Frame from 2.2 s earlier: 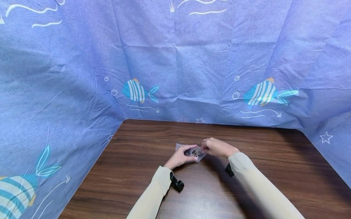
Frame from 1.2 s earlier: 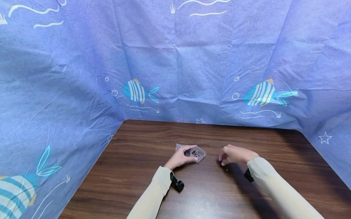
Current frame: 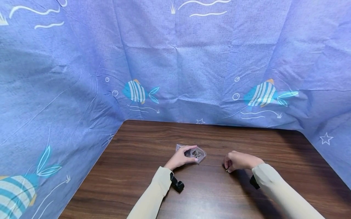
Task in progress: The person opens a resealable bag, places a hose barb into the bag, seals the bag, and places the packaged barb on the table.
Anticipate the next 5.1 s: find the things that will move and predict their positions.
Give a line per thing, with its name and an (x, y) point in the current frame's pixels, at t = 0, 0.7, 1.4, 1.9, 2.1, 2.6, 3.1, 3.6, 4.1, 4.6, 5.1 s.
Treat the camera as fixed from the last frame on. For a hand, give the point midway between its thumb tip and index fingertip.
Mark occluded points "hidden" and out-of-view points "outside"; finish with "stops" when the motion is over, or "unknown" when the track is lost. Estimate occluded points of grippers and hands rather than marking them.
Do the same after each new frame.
clear resealable plastic bag: (194, 153) (194, 153) (194, 153) (194, 153) (194, 153) (194, 153) (194, 152) (194, 154) (194, 155) (194, 155) (192, 160)
small metal hose barb: (227, 170) (224, 168) (214, 160) (206, 154) (204, 153) hidden hidden hidden hidden hidden hidden
left hand: (198, 154) (198, 154) (198, 154) (198, 154) (198, 154) (198, 154) (197, 151) (195, 146) stops
right hand: (229, 173) (226, 170) (217, 161) (208, 156) (207, 155) (204, 156) (204, 155) (204, 159) (198, 167) (202, 164) (204, 159)

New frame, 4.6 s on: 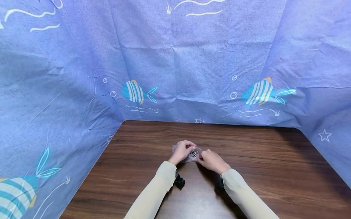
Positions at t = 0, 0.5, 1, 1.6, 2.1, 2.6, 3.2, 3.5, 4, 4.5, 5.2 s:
clear resealable plastic bag: (192, 155) (190, 160) (190, 160) (194, 160) (199, 156) (200, 152) (198, 152) stops
left hand: (196, 148) (195, 147) (195, 146) (193, 145) (193, 142) stops
right hand: (200, 163) (203, 158) (203, 158) (207, 152) (213, 145) (212, 143) (210, 141) (209, 141) stops

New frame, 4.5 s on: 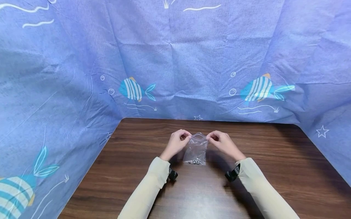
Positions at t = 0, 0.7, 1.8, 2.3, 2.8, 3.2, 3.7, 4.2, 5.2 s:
right hand: (208, 139) (206, 140) (203, 141) (202, 142) (200, 142) (201, 142) (203, 142) (205, 142) (207, 137)

